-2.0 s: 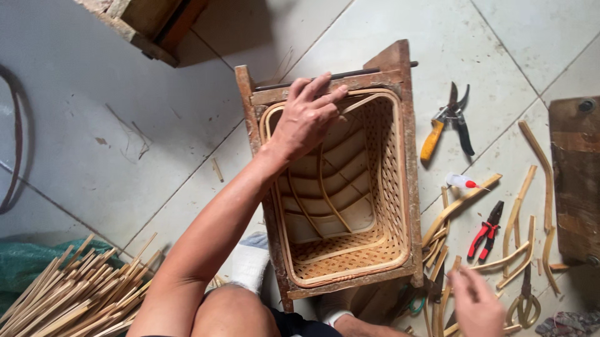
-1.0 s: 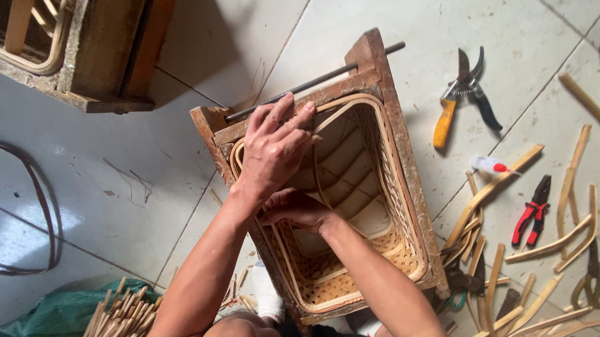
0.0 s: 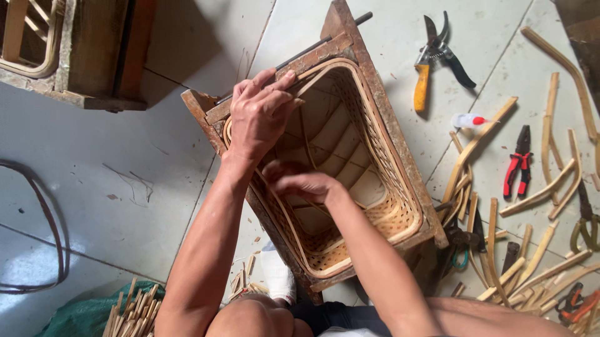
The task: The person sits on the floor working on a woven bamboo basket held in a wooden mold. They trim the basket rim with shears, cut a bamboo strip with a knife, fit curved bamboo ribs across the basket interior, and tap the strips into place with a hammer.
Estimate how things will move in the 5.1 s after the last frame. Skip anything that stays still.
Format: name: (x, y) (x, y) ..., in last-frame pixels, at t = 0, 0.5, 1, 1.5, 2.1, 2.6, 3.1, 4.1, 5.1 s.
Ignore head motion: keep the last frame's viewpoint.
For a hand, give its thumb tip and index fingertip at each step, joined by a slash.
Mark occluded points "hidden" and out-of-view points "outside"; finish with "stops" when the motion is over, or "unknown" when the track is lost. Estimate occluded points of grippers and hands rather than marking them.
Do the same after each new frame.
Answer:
woven bamboo basket in wooden mold: (322, 168) (321, 170) (322, 169) (322, 167) (314, 166) (307, 161) (316, 159) stops
curved bamboo rib: (472, 147) (472, 147) (472, 147) (472, 147) (472, 147) (474, 148) (451, 152) (385, 165) (374, 158)
left hand: (297, 100)/(287, 100) (297, 106)/(290, 77) (296, 108)/(290, 81) (295, 100)/(290, 79) (282, 94)/(282, 77) (262, 96)/(264, 77) (276, 92)/(284, 74) (288, 88)/(291, 75) (291, 90)/(300, 59)
right hand: (276, 187)/(265, 176) (386, 133)/(364, 119) (382, 141)/(361, 128) (382, 142)/(359, 129) (324, 109)/(338, 123) (505, 104)/(501, 123) unknown

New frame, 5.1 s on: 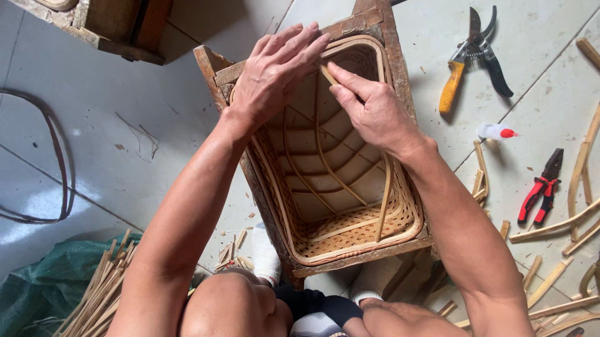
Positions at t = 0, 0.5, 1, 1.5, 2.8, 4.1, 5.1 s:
woven bamboo basket in wooden mold: (323, 150) (325, 152) (329, 152) (326, 153) (324, 157) (310, 143) (298, 152)
curved bamboo rib: (385, 156) (389, 161) (384, 173) (282, 115) stops
dark ball-peen hammer: hidden hidden hidden hidden hidden (537, 225) (316, 60)
left hand: (311, 68)/(326, 33) (302, 71)/(330, 46) (284, 71)/(322, 48) (323, 103)/(330, 58) (278, 79)/(249, 75) (361, 64)/(352, 52) (371, 99)/(345, 73)
right hand: (335, 89)/(331, 63) (337, 99)/(333, 73) (332, 102)/(331, 74) (407, 156)/(431, 115) (428, 241)/(442, 207) (523, 235)/(526, 234) (432, 82)/(429, 48)

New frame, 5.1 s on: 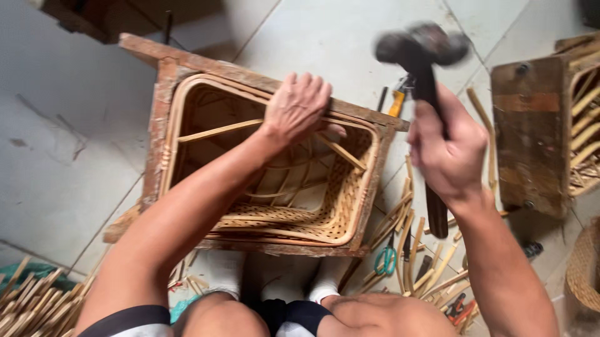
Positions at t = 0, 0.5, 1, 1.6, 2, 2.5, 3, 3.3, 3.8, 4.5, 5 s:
woven bamboo basket in wooden mold: (267, 159) (257, 162) (243, 166) (248, 167) (255, 163) (261, 165) (260, 168) (265, 168) (261, 170) (270, 161) (225, 162)
dark ball-peen hammer: (427, 94) (421, 172) (394, 222) (357, 271) stops
red and black pliers: (442, 192) (442, 192) (442, 192) (444, 191) (448, 208) (363, 184) (366, 184) (369, 183) (371, 194) (414, 212) (420, 226)
left hand: (332, 116)/(312, 91) (328, 127)/(299, 94) (334, 130)/(325, 101) (340, 130)/(327, 100) (349, 123)/(345, 96) (352, 119)/(355, 102) (358, 119)/(360, 106) (361, 120)/(361, 111) (354, 118)/(359, 108) (175, 170)/(138, 150) (138, 178)/(117, 173)
right hand: (412, 112)/(409, 87) (395, 176)/(388, 177) (361, 216)/(372, 201) (423, 189)/(451, 186) (433, 214)/(424, 208) (361, 200)/(345, 183) (362, 200)/(350, 185) (367, 202)/(358, 191) (372, 212)/(355, 199) (401, 228)/(400, 216) (402, 231)/(411, 232)

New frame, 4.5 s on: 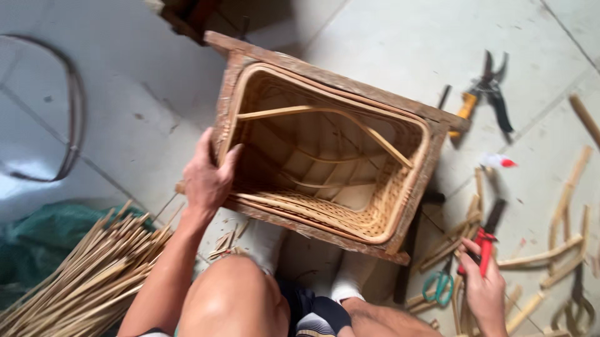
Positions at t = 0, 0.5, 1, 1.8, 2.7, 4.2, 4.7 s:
woven bamboo basket in wooden mold: (321, 154) (285, 154) (261, 160) (314, 140) (310, 140) (318, 136) (305, 153)
curved bamboo rib: (587, 118) (587, 118) (587, 118) (573, 205) (340, 148) (324, 146) (324, 146)
red and black pliers: (485, 239) (498, 262) (491, 254) stops
left hand: (236, 149)/(211, 129) (210, 154)/(196, 147) (202, 154)/(192, 148) (230, 140)/(216, 124) (240, 139)/(214, 120) (270, 170)/(254, 145) (308, 244)/(322, 217)
right hand: (467, 257)/(469, 244) (471, 264)/(486, 269) (580, 175)/outside (564, 71)/(576, 42) (249, 129)/(227, 109) (404, 146)/(431, 108) (386, 227)/(401, 215)

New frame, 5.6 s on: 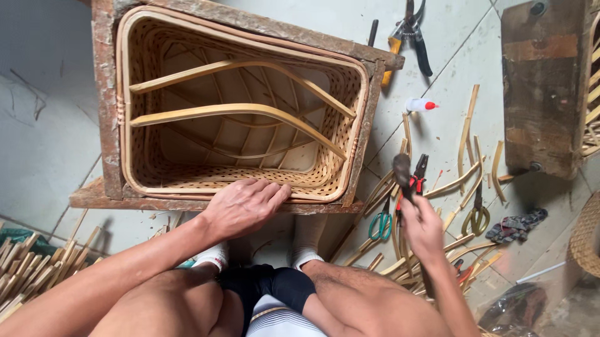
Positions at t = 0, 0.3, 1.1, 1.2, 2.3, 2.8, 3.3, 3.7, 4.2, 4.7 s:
woven bamboo basket in wooden mold: (239, 108) (250, 105) (229, 112) (230, 111) (237, 112) (249, 114) (252, 108) (252, 108) (255, 98) (251, 98)
curved bamboo rib: (246, 109) (246, 109) (246, 109) (246, 109) (246, 109) (246, 109) (246, 109) (278, 92) (228, 102) (228, 102)
dark ball-peen hammer: (406, 187) (372, 214) (383, 211) (371, 212) (379, 161) (405, 130) (406, 156) (376, 152) (249, 153) (155, 139)
left hand: (271, 205)/(285, 183) (272, 206)/(287, 184) (270, 209)/(289, 181) (269, 209)/(287, 179) (274, 212)/(285, 179) (314, 76)/(291, 11) (153, 9)/outside (286, 107)/(280, 81) (91, 158)/(83, 138) (80, 150)/(70, 134)
right hand: (403, 202)/(399, 201) (387, 230)/(385, 212) (379, 227)/(378, 215) (375, 230)/(376, 219) (381, 175)/(379, 165) (404, 143)/(395, 149) (401, 166)/(390, 160) (369, 169)/(366, 157) (274, 177)/(262, 152) (168, 156)/(151, 125)

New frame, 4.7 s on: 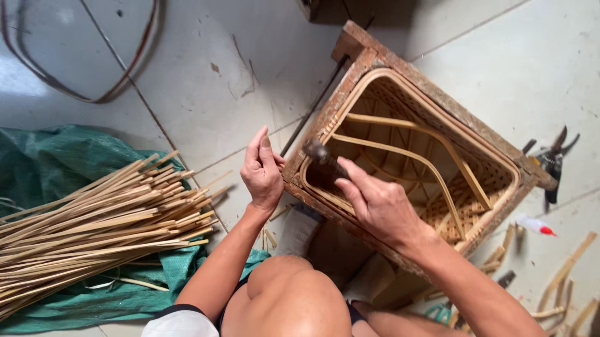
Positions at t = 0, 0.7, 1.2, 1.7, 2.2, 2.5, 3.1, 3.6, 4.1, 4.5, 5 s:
woven bamboo basket in wooden mold: (408, 164) (409, 167) (405, 172) (403, 175) (402, 175) (383, 169) (382, 168) (392, 171) (394, 170) (386, 168) (369, 171)
dark ball-peen hammer: (333, 162) (352, 154) (482, 134) (366, 113) (514, 299) (466, 284) (417, 291) outside (408, 293) (440, 305) (411, 288)
left hand: (268, 141)/(266, 127) (287, 151)/(274, 128) (367, 127)/(329, 64) (308, 154)/(299, 123) (352, 236)/(376, 198) (339, 242)/(365, 220) (341, 240)/(367, 223) (355, 253)/(390, 250) (354, 252)/(390, 244) (358, 254)/(381, 235) (348, 252)/(368, 235)
right hand: (343, 181)/(343, 154) (365, 172)/(370, 145) (478, 154)/(478, 127) (376, 136)/(379, 112) (503, 310)/(482, 310) (452, 300)/(438, 297) (405, 297)/(418, 293) outside/(446, 329) (421, 321)/(429, 300) (425, 319)/(436, 312) (403, 291)/(418, 285)

